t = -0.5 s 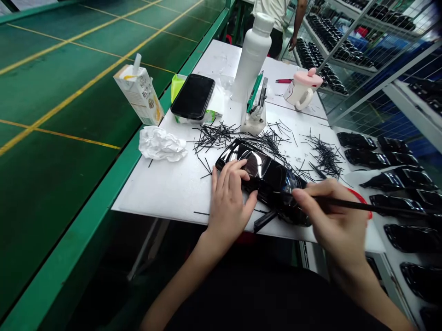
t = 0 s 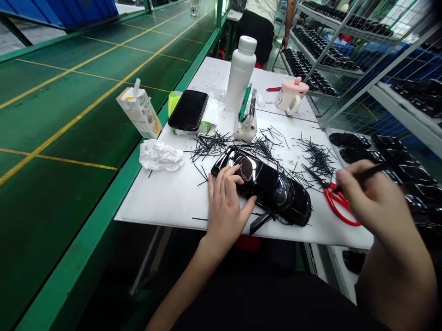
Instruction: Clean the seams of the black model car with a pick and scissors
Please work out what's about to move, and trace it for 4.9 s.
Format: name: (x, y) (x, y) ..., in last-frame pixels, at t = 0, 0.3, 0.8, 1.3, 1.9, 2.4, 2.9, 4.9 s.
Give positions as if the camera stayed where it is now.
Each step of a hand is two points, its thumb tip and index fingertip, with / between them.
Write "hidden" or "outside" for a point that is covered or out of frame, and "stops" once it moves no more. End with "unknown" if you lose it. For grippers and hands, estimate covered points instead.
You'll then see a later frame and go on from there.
long black tweezers: (360, 177) (317, 196) (312, 189) (307, 183) stops
thin metal pick: hidden hidden (251, 110) (290, 105) (275, 196) (268, 197) (272, 196) hidden
left hand: (250, 194)/(245, 187) (249, 194)/(244, 185) (242, 197)/(241, 186) (242, 196)/(241, 187) (241, 198)/(244, 187) (240, 198)/(244, 187) (246, 235)/(234, 208) unknown
right hand: (329, 179)/(337, 187) (305, 182)/(315, 186) (246, 110)/(250, 115) (321, 83)/(330, 89) (294, 195)/(301, 196) (281, 199)/(282, 198) (280, 197)/(280, 201) unknown

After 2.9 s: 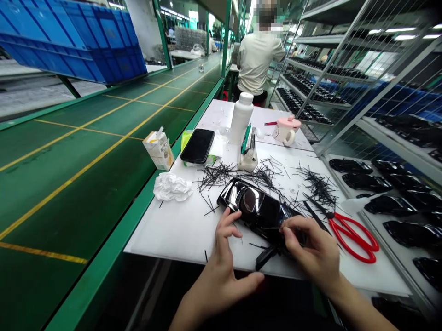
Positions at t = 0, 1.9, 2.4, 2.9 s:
black model car: (261, 211) hidden (401, 218) hidden
small white glue bottle: (353, 205) (353, 205) (353, 205) (353, 189)

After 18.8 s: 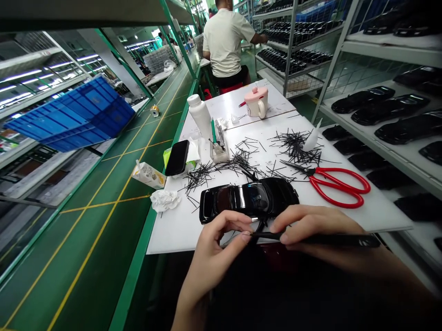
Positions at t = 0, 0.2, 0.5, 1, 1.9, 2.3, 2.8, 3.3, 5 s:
long black tweezers: (318, 239) (313, 232) (309, 233) (315, 223) (278, 225) (281, 211) (299, 205) (299, 179) (300, 211)
left hand: (249, 232)/(250, 224) (248, 237)/(249, 226) (248, 235)/(248, 236) (247, 227)/(248, 215) (182, 218)/(189, 214) (231, 223)/(231, 217) (236, 218)/(236, 230) (234, 219)/(232, 240) (228, 223)/(221, 242)
right hand: (290, 247)/(285, 251) (290, 245)/(285, 244) (287, 245)/(281, 244) (296, 236)/(296, 232) (257, 223)/(255, 225) (262, 217)/(263, 220) (277, 211)/(276, 215) (300, 185)/(308, 189) (273, 191)/(274, 196)

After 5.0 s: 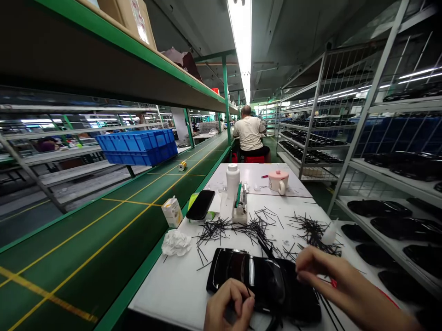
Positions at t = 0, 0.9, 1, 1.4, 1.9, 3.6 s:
left hand: (248, 294)/(236, 317) (270, 302)/(259, 324) (269, 302)/(259, 323) (272, 305)/(261, 326) (272, 309)/outside (263, 309)/(257, 322)
right hand: (300, 272)/(301, 280) (279, 300)/(283, 301) (278, 301)/(282, 301) (276, 299)/(280, 306) (277, 301)/(282, 308) unknown

